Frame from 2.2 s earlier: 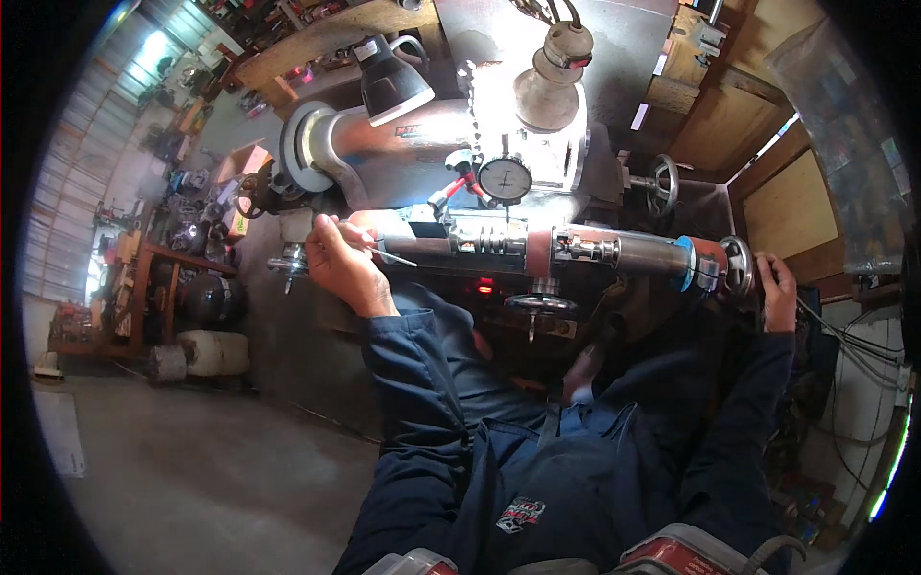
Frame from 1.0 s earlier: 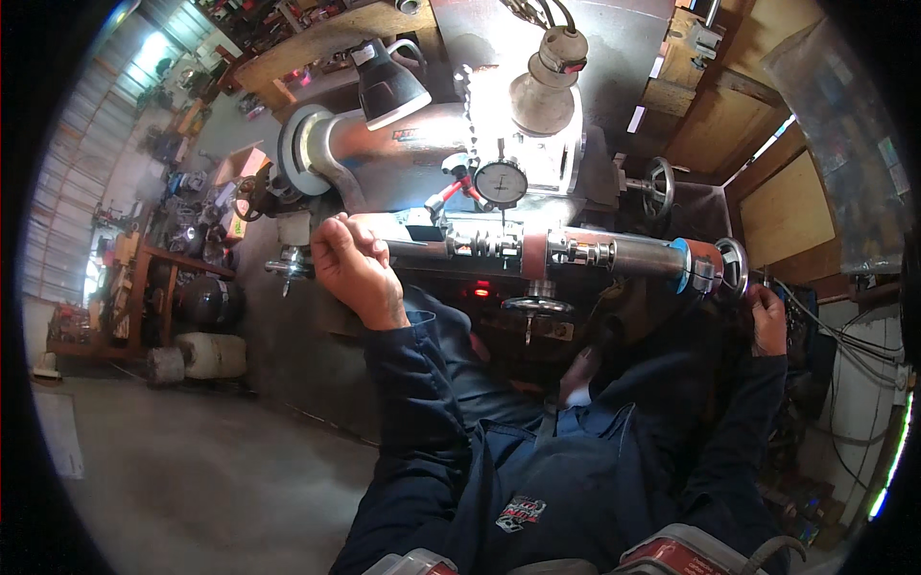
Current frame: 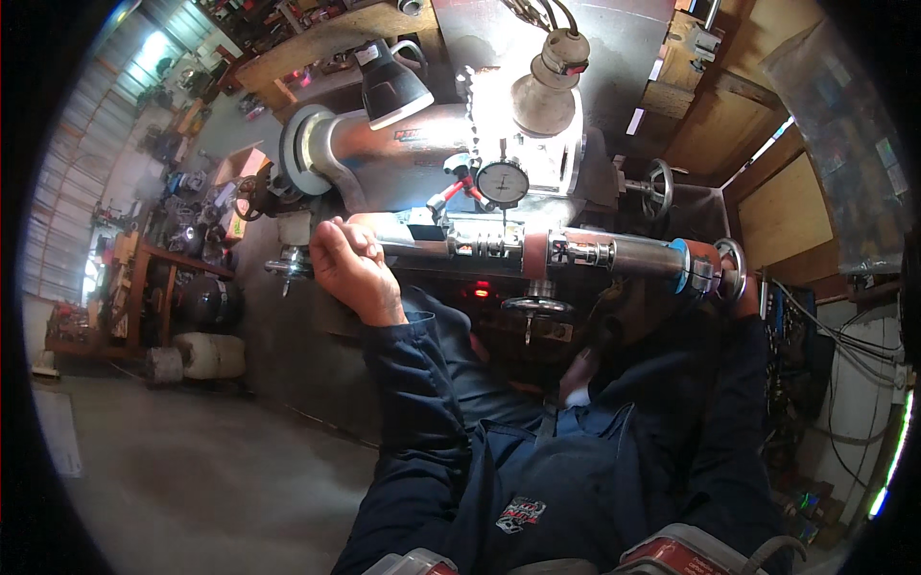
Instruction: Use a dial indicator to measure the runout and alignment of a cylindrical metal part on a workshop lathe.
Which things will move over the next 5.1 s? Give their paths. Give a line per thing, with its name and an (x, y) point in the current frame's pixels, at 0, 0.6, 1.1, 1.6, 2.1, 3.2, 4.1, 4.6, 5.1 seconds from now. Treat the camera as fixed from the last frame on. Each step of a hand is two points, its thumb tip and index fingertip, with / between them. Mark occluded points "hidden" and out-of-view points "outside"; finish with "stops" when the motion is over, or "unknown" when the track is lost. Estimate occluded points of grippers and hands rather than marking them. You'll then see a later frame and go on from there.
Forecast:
thin metal hex key: (377, 241) (378, 242) (400, 245) (470, 234) hidden (432, 237) (377, 244) (379, 249) (379, 251)
cylindrical machined metal shaft: (489, 246) (490, 242) (491, 245) (510, 242) (510, 242) (493, 242) stops
left hand: (321, 224)/(339, 227) (323, 224)/(340, 225) (340, 222)/(359, 224) (418, 210)/(433, 209) (490, 214)/(483, 229) (352, 242)/(371, 234) (312, 228)/(329, 226) stops
right hand: (729, 263)/(722, 260) (756, 283)/(747, 279) (748, 237)/(738, 233) (730, 277)/(745, 247) (729, 279)/(749, 252) (751, 255)/(746, 250) (750, 291)/(745, 287) (750, 244)/(744, 247) (739, 243)/(732, 244)

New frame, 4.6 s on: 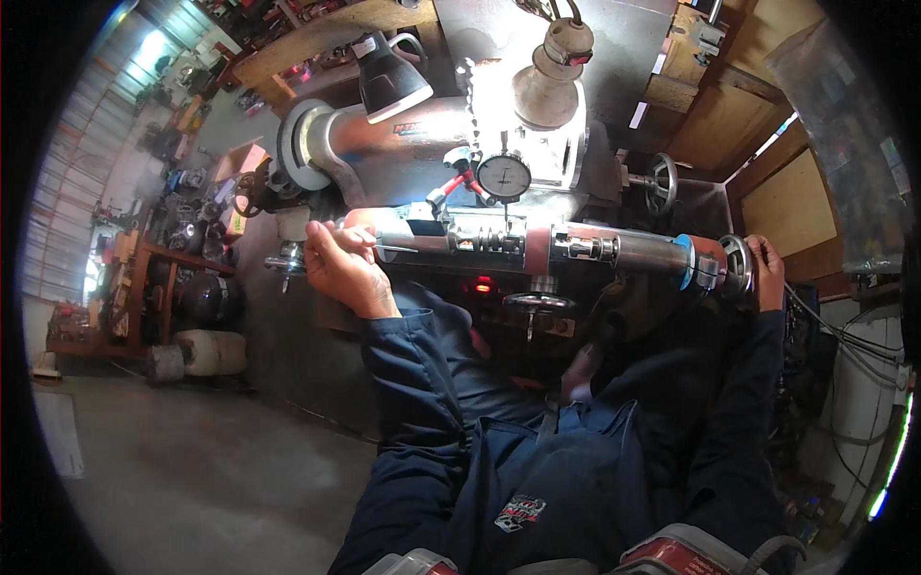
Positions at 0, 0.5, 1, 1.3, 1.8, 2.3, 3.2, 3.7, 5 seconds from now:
thin metal hex key: (377, 246) (376, 248) (416, 256) (502, 233) (641, 203) (577, 190) (569, 195) (718, 189) hidden
left hand: (309, 227)/(330, 223) (309, 229)/(328, 227) (348, 223)/(379, 242) (616, 336)/(610, 330) (506, 233)/(510, 245) (510, 249)/(508, 251) (504, 254)/(506, 235) (497, 247)/(500, 251) (362, 315)/(349, 311)
right hand: (753, 239)/(747, 242) (742, 239)/(735, 239) (761, 269)/(762, 258) (598, 327)/(591, 305) (653, 168)/(661, 133) (581, 167)/(579, 142) (554, 139)/(572, 152) (734, 173)/(729, 166) (742, 239)/(738, 239)

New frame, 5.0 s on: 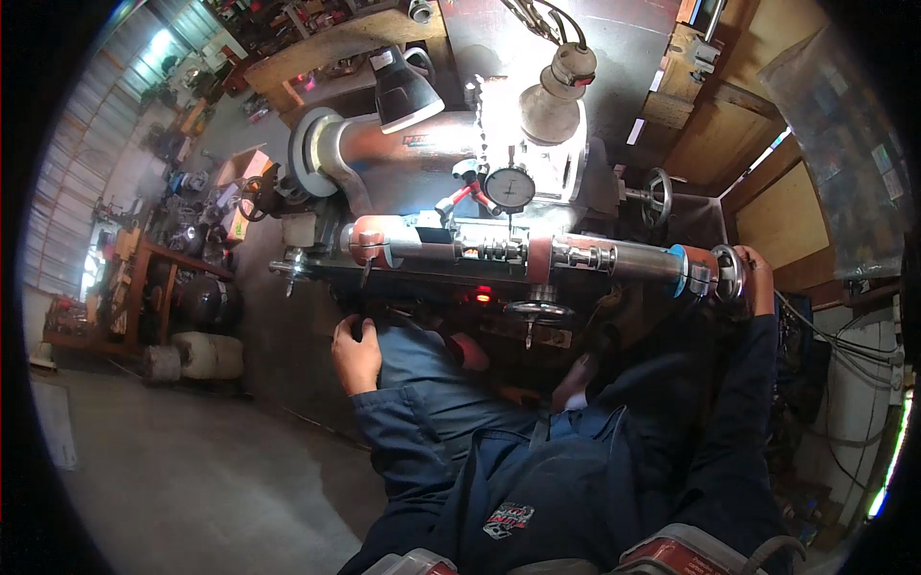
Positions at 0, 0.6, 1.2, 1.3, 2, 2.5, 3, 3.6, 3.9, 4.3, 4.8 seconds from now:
thin metal hex key: hidden (662, 206) (572, 211) (572, 211) (572, 207) (570, 209) (758, 214) (760, 309) (760, 306) (761, 303) (761, 298)
left hand: (367, 320)/(354, 316) (374, 311)/(361, 311) (370, 311)/(358, 314) (371, 311)/(359, 313) (370, 313)/(358, 315) (369, 314)/(356, 315) (391, 310)/(386, 311) (408, 318)/(400, 309) stops
right hand: (737, 250)/(733, 251) (720, 144)/(715, 173) (580, 144)/(594, 169) (579, 145)/(593, 172) (588, 146)/(584, 179) (575, 143)/(567, 175) (733, 187)/(729, 170) (761, 275)/(760, 264) (714, 298)/(715, 289) (723, 267)/(716, 264) (745, 304)/(742, 296)

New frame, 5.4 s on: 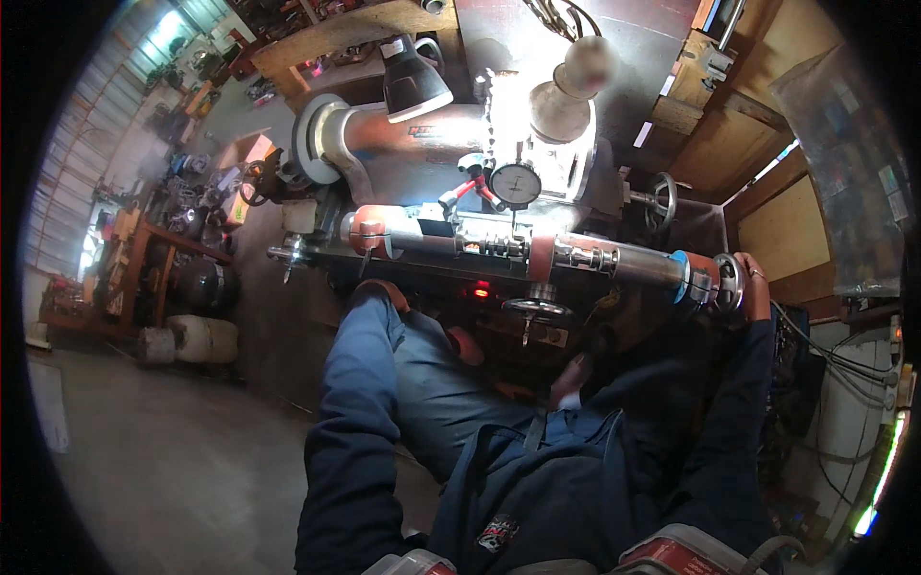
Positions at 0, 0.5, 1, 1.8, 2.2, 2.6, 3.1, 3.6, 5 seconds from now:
thin metal hex key: hidden hidden hidden (699, 217) (564, 201) (570, 210) (572, 207) (573, 217) (571, 199)
right hand: (735, 258)/(730, 262) (730, 309)/(727, 313) (747, 257)/(737, 261) (702, 211)/(700, 208) (568, 221)/(568, 220) (568, 224)/(567, 223) (568, 226)/(570, 228) (571, 227)/(567, 229) (575, 216)/(572, 222)

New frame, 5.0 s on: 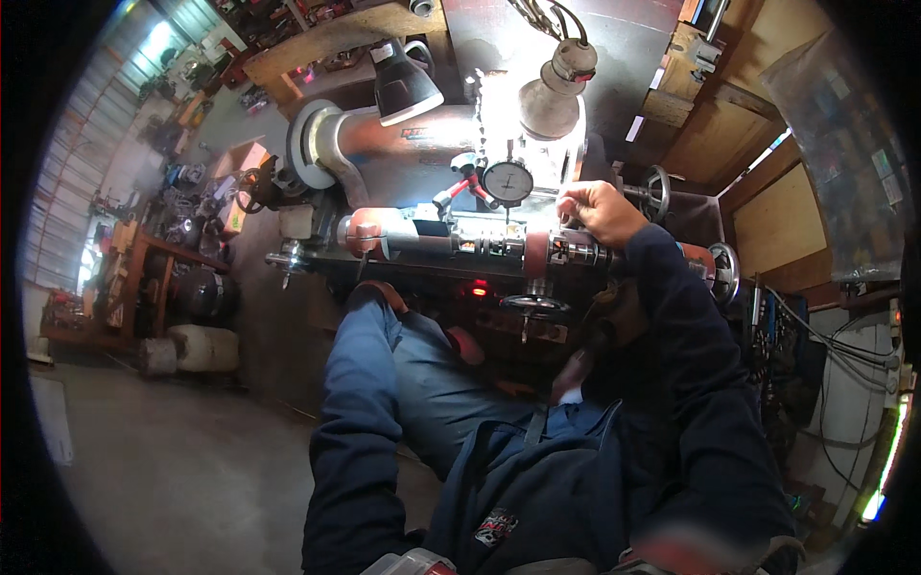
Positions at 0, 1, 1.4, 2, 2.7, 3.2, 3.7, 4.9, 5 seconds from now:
thin metal hex key: (561, 196) (715, 280) (753, 309) hidden hidden (752, 300) hidden (566, 204) (560, 204)
right hand: (565, 212)/(563, 217) (717, 292)/(716, 282) (750, 277)/(745, 274) (723, 296)/(721, 291) (720, 280)/(715, 276) (744, 261)/(737, 265) (715, 267)/(712, 261) (563, 223)/(558, 221) (561, 224)/(555, 222)

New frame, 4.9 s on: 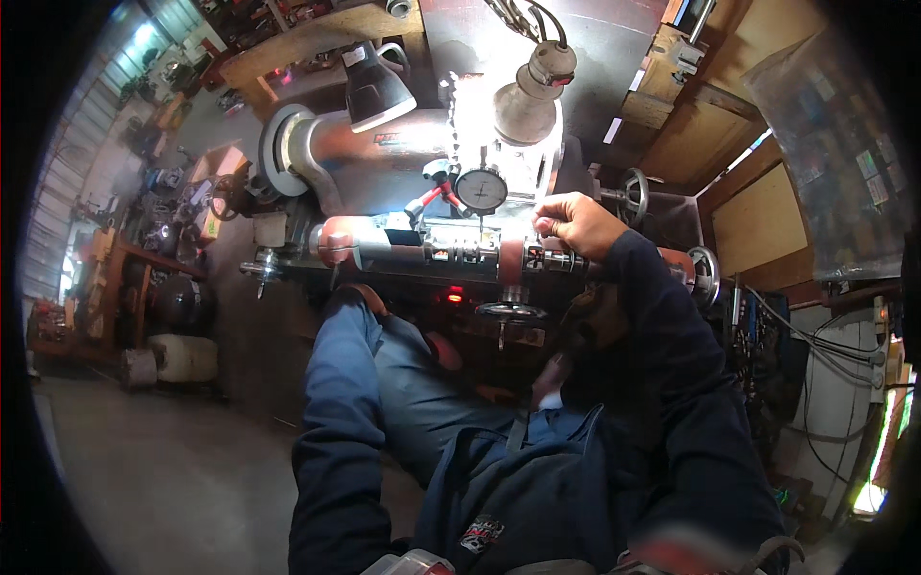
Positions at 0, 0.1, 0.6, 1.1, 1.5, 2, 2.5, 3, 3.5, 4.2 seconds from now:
thin metal hex key: (541, 208) (536, 209) (543, 212) (545, 204) (735, 290) (733, 298) (731, 305) (733, 305) (736, 305) hidden
right hand: (538, 228)/(533, 226) (536, 229)/(531, 227) (546, 231)/(538, 227) (543, 215)/(541, 220) (738, 240)/(740, 229) (712, 307)/(712, 294) (729, 270)/(725, 269) (697, 266)/(693, 264) (727, 273)/(722, 267) (713, 254)/(704, 256)

